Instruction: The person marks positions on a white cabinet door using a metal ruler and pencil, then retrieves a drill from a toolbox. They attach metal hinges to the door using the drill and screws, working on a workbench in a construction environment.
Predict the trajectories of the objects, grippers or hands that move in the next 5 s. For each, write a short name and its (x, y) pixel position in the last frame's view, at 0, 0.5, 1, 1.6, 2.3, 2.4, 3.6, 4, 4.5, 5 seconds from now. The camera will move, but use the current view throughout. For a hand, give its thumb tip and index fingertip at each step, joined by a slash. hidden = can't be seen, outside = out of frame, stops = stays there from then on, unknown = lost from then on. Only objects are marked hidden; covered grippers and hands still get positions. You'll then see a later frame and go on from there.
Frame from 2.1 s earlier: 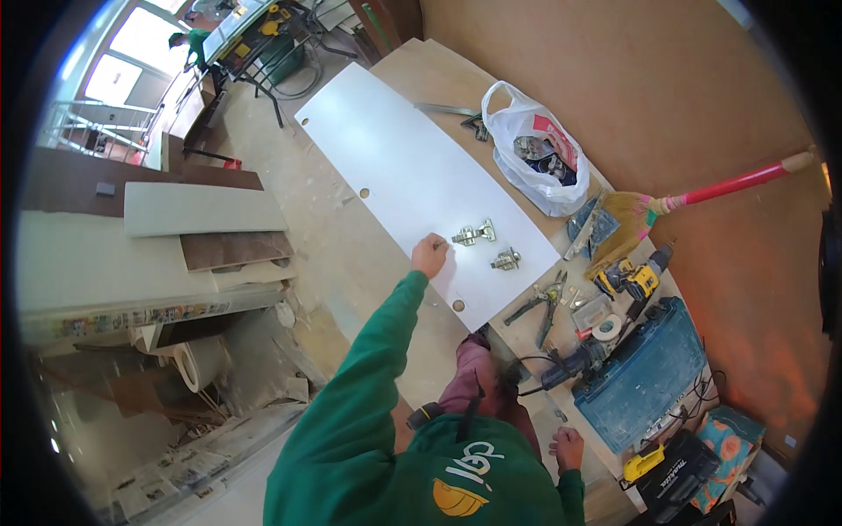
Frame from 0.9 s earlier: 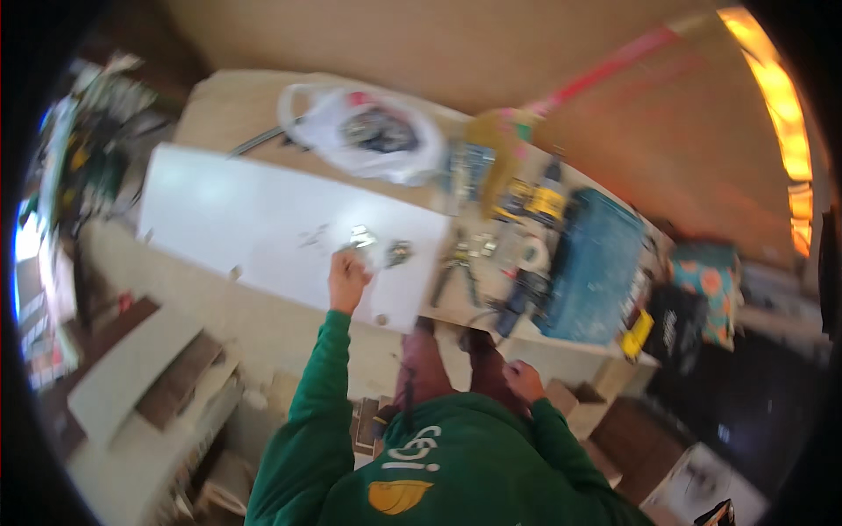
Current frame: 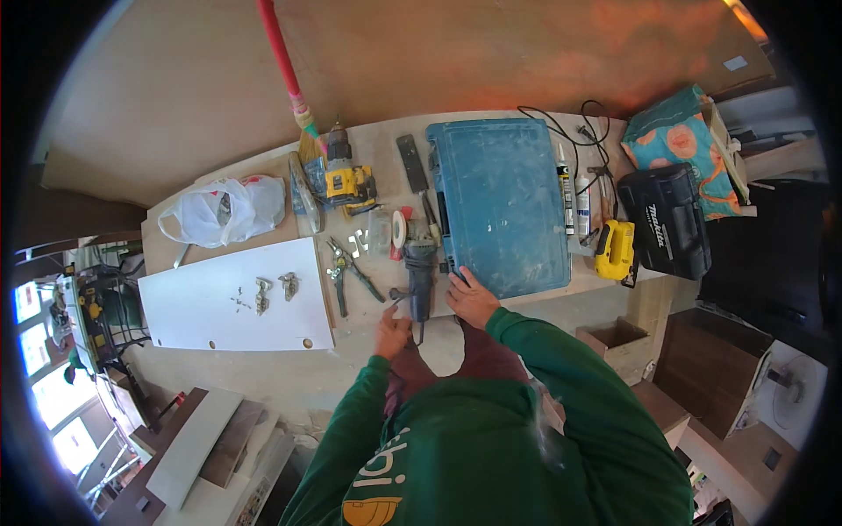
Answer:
blue plastic toolbox lid: (503, 206) (571, 175) (602, 189) (604, 191) (607, 189) (607, 189) (619, 195) (624, 197) (618, 200) (608, 196)
small clear tube with orange cap: hidden (465, 135) (465, 135) (462, 141) (486, 178) (485, 180) (485, 229) (451, 230) (453, 236) (460, 216)
left hand: (408, 318)/(398, 309) (432, 306)/(431, 304) (447, 264)/(447, 265) (435, 152)/(433, 140) (465, 190)/(461, 187) (465, 194)/(461, 192) (473, 245)/(468, 237) (456, 247)/(450, 249) (459, 253)/(454, 256) (465, 152)/(480, 146)
right hand: (459, 305)/(450, 292) (586, 321)/(588, 310) (655, 277)/(658, 268) (659, 288)/(660, 279) (664, 291)/(663, 283) (663, 291)/(663, 283) (659, 313)/(666, 311) (664, 315)/(669, 307) (661, 316)/(666, 306) (657, 320)/(660, 311)

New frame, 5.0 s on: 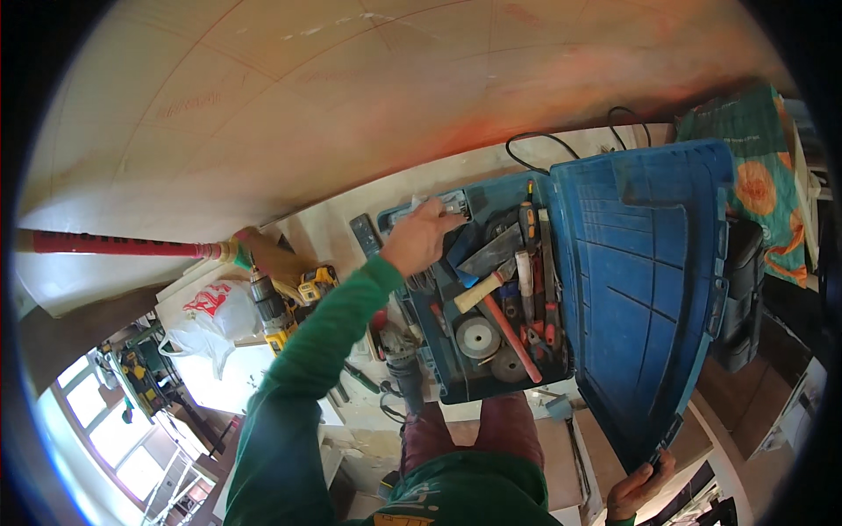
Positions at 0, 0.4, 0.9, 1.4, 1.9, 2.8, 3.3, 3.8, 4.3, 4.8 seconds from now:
blue plastic toolbox lid: (641, 289) (640, 284) (640, 283) (641, 273) (644, 273) (638, 279) stops
left hand: (439, 236)/(460, 221) (435, 229)/(445, 223) (431, 235)/(441, 223) (450, 250)/(455, 224) (453, 235)/(448, 218) (448, 237)/(452, 222) (446, 233)/(445, 216) (431, 219)/(429, 209) (442, 245)/(450, 216) (446, 245)/(452, 213)
right hand: (652, 467)/(663, 451) (651, 466)/(664, 455) (650, 469)/(662, 464) (650, 467)/(666, 454) (652, 464)/(664, 447) (662, 457)/(672, 440) (665, 457)/(675, 439) stops

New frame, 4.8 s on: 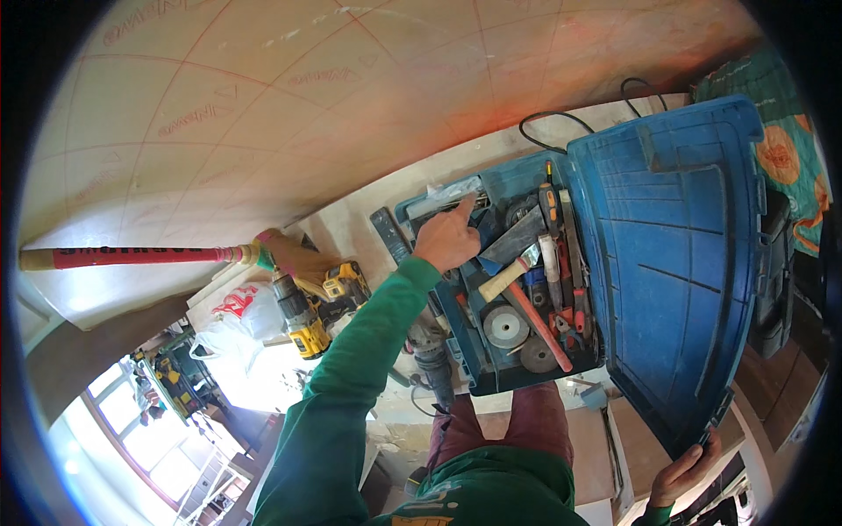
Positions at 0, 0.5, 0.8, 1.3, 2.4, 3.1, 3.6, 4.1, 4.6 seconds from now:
yellow and black cordless drill: (311, 318) (311, 318) (311, 318) (311, 318) (326, 300) (351, 332) outside outside outside
blue plastic toolbox lid: (666, 260) (667, 263) (665, 264) (651, 274) (477, 336) stops
left hand: (466, 233)/(471, 201) (463, 234)/(468, 207) (469, 238)/(468, 204) (500, 403)/(510, 392) (399, 470)/(406, 470) (421, 473)/(426, 469) outside outside (382, 506)/(395, 507)
right hand: (700, 448)/(711, 429) (698, 449)/(710, 430) (693, 455)/(706, 434) (665, 463)/(682, 445) (356, 308)/(368, 271) (333, 311)/(337, 279) (393, 472)/(395, 456) (422, 516)/(409, 508) (417, 505)/(409, 506)

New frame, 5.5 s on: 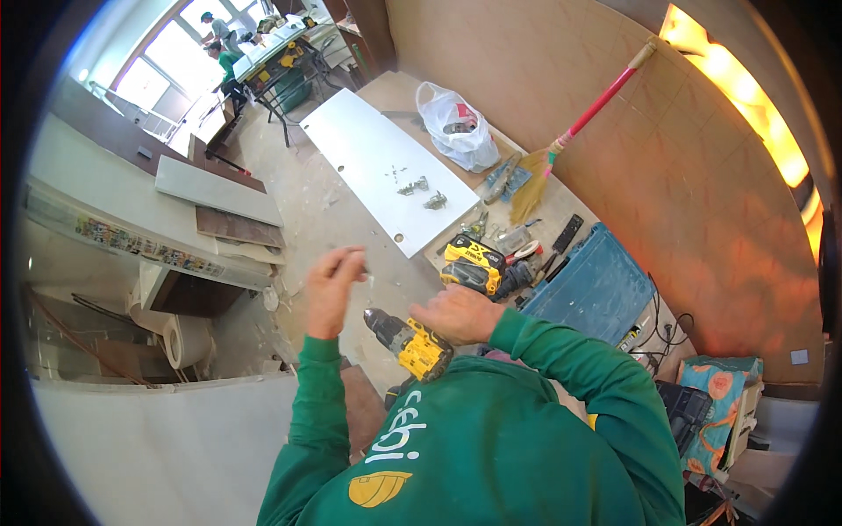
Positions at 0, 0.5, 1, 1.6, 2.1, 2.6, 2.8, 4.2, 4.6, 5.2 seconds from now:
yellow and black cordless drill: (432, 335) (427, 342) (438, 328) (586, 303) (602, 312) (606, 305) stops
small clear plastic case: (513, 241) (513, 241) (513, 241) (513, 241) (513, 241) (513, 241) (513, 241) (531, 233) stops
left hand: (358, 259)/(363, 252) (464, 272)/(472, 264) (428, 225)/(428, 225) (451, 283)/(449, 289) (439, 288)/(439, 293) (479, 265)/(480, 270) (477, 255)/(479, 261) (521, 231)/(517, 234) (523, 226)/(520, 233) (525, 223)/(520, 229)
right hand: (434, 325)/(426, 314) (426, 327)/(424, 320) (442, 332)/(435, 315) (559, 307)/(567, 303) (586, 308)/(595, 312) (483, 280)/(482, 283) (513, 245)/(515, 251) (542, 235)/(538, 238) stops

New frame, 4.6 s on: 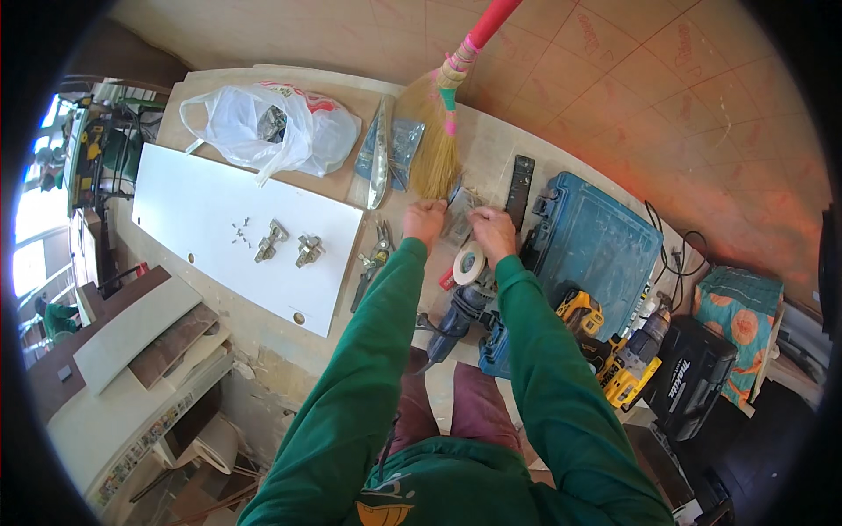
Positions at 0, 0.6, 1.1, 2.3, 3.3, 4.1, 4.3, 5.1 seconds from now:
yellow and black cordless drill: (618, 355) (618, 355) (618, 355) (618, 355) (618, 355) (604, 338) (532, 518) outside
thin metal drill bit: hidden hidden hidden hidden (421, 280) (423, 372) hidden hidden
left hand: (443, 202)/(444, 211) (444, 196)/(441, 204) (438, 202)/(438, 207) (429, 237)/(440, 238) (413, 273)/(426, 258) (423, 368)/(427, 354) (424, 407)/(429, 384) outside/(493, 516)
right hand: (473, 211)/(470, 212) (472, 217)/(472, 218) (465, 218)/(462, 219) (478, 188)/(479, 181) (484, 338)/(484, 330) (560, 335)/(570, 318) (521, 465)/(516, 457) outside

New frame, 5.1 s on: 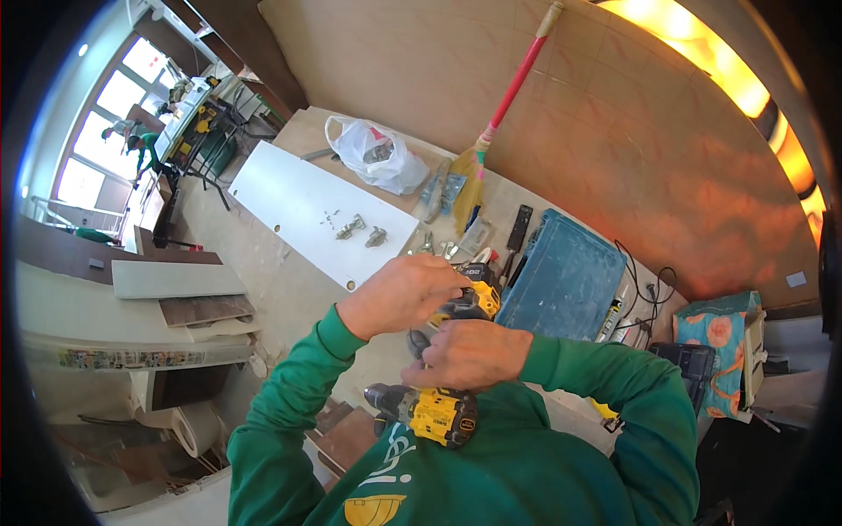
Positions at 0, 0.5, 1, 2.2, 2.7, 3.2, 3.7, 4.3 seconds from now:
yellow and black cordless drill: (441, 401) (409, 387) (348, 374) (208, 356) (171, 299) (157, 291) (149, 268) (152, 256)
thin metal drill bit: hidden hidden hidden (179, 382) (160, 346) hidden hidden hidden
left hand: (451, 294)/(465, 284) (334, 340)/(326, 308) (275, 373)/(279, 366) (179, 381)/(179, 374) (159, 343)/(160, 347) (138, 319)/(141, 311) (150, 297)/(149, 289) (151, 283)/(151, 275)
right hand: (444, 377)/(414, 372) (437, 377)/(402, 351) (377, 370)/(359, 352) (243, 369)/(238, 361) (196, 312)/(197, 307) (177, 306)/(183, 301) (173, 282)/(177, 276) (176, 269)/(180, 266)

